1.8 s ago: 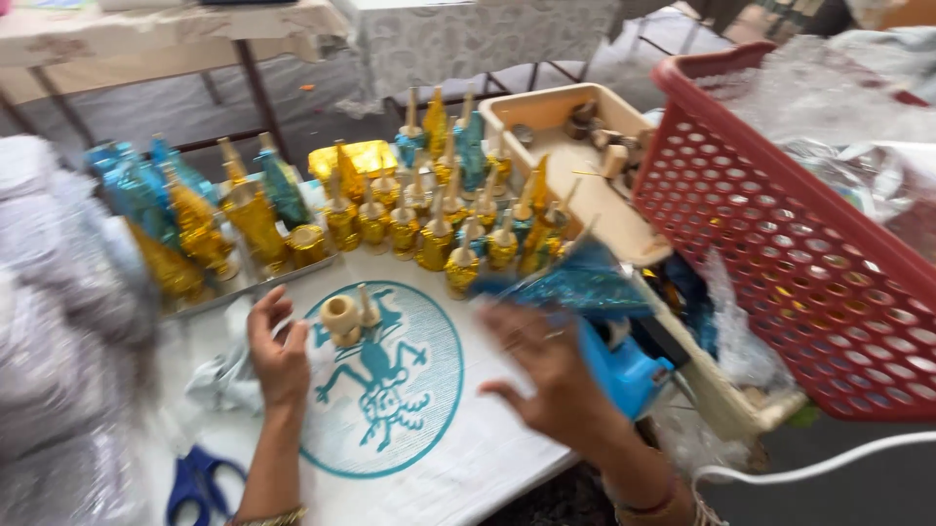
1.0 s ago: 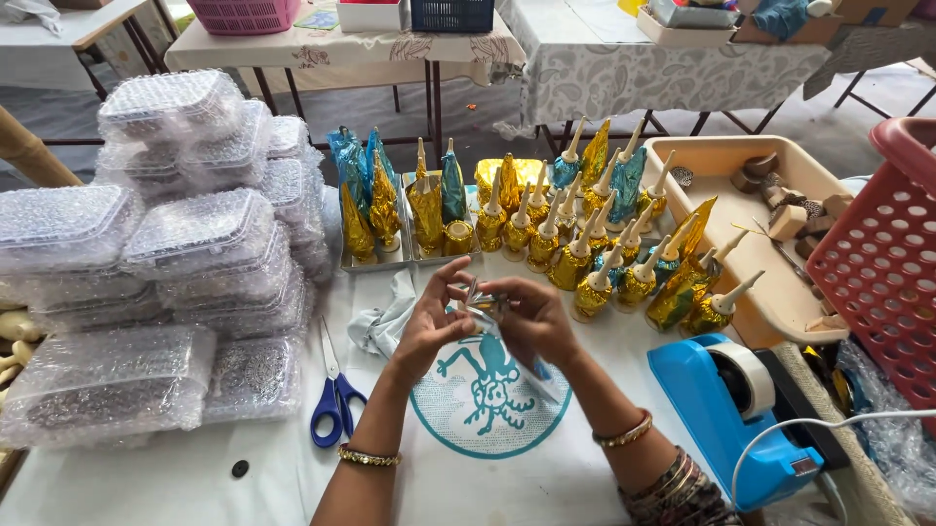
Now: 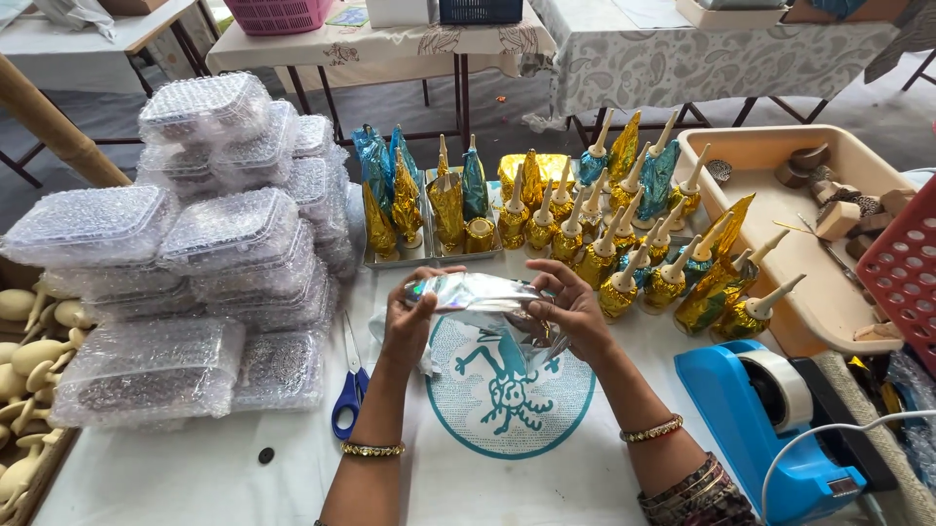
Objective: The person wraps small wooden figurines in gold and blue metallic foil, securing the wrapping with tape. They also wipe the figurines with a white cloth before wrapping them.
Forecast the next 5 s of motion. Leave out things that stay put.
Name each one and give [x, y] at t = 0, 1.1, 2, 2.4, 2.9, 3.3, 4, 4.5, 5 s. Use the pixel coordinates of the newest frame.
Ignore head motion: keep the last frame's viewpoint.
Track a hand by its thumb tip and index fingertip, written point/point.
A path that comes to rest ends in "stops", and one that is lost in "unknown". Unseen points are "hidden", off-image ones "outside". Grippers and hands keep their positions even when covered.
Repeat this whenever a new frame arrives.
blue and silver foil sheet: [483, 300] [418, 263] [442, 246] [458, 284] [465, 305] [469, 302] [472, 303] [476, 308] [474, 313]
vase-shaped wooden figurine: hidden [493, 307] [516, 293] [510, 297] [482, 337] [481, 337] hidden hidden hidden
left hand: [433, 296]/[432, 300] [365, 281]/[358, 267] [450, 308]/[449, 291] [480, 366]/[503, 355] [477, 382]/[491, 382] [468, 351]/[467, 349] [474, 348]/[475, 328] [491, 357]/[472, 329] [474, 340]/[471, 340]
right hand: [533, 308]/[529, 263] [497, 329]/[504, 273] [504, 310]/[525, 274] [506, 317]/[518, 279] [481, 348]/[481, 325] [485, 334]/[478, 320] [487, 342]/[494, 336] [495, 326]/[499, 323] [481, 352]/[484, 344]

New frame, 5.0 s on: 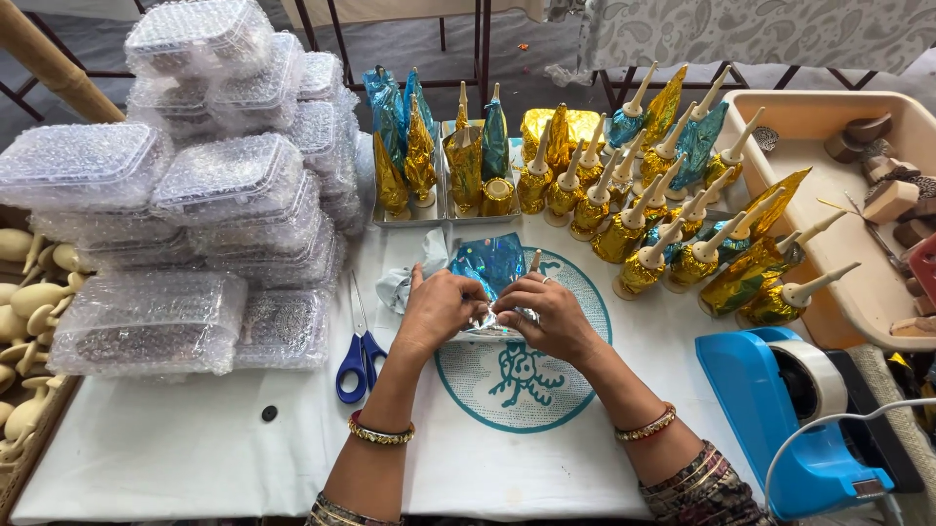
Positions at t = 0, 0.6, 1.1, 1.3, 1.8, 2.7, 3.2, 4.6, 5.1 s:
blue and silver foil sheet: [490, 281] [489, 291] [496, 290] [489, 294] [467, 299] [469, 282] [481, 284] [489, 279] [497, 285]
vase-shaped wooden figurine: hidden hidden hidden hidden [480, 318] [497, 314] [508, 302] [528, 318] [535, 326]
left hand: [488, 308]/[486, 308] [476, 298]/[478, 290] [505, 345]/[506, 292] [487, 368]/[493, 280] [464, 316]/[472, 288] [473, 353]/[482, 301] [478, 343]/[506, 264] [517, 328]/[520, 315] [506, 321]/[510, 317]
right hand: [496, 321]/[499, 313] [494, 347]/[488, 303] [523, 328]/[510, 295] [516, 337]/[497, 293] [506, 342]/[489, 309] [510, 340]/[490, 301] [508, 326]/[504, 281] [540, 319]/[528, 309] [531, 348]/[516, 319]

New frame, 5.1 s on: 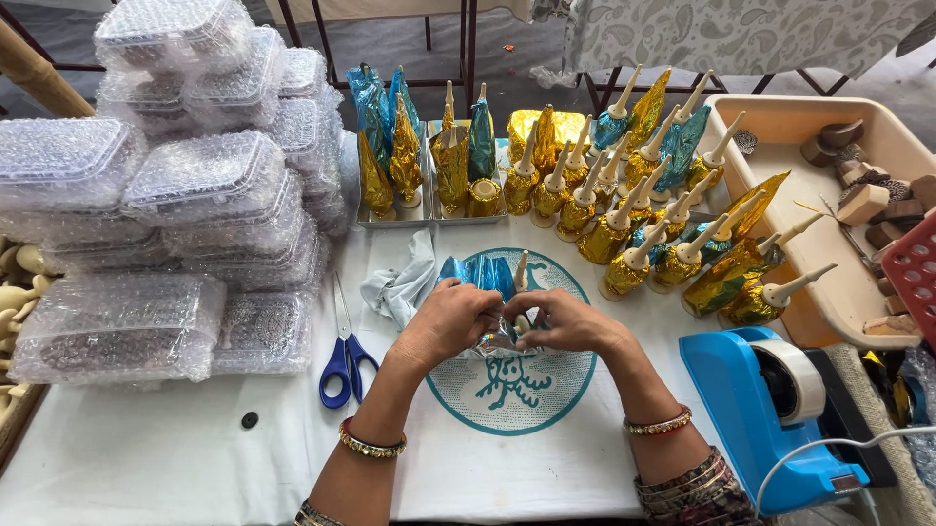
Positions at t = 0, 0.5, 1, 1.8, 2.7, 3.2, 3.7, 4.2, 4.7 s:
blue and silver foil sheet: [483, 286] [487, 292] [488, 295] [492, 297] [487, 294] [488, 297] [493, 301] [496, 312] [499, 319]
left hand: [491, 323]/[496, 318] [490, 315]/[487, 309] [490, 312]/[486, 309] [493, 306]/[487, 310] [517, 353]/[520, 305] [505, 360]/[510, 331] [507, 349]/[505, 310] [509, 342]/[501, 314] [501, 345]/[496, 312]
right hand: [517, 349]/[502, 319] [519, 325]/[511, 319] [531, 353]/[507, 320] [530, 353]/[518, 306] [523, 310]/[519, 289] [525, 308]/[524, 288] [513, 307]/[506, 289] [513, 316]/[507, 310] [516, 326]/[505, 320]

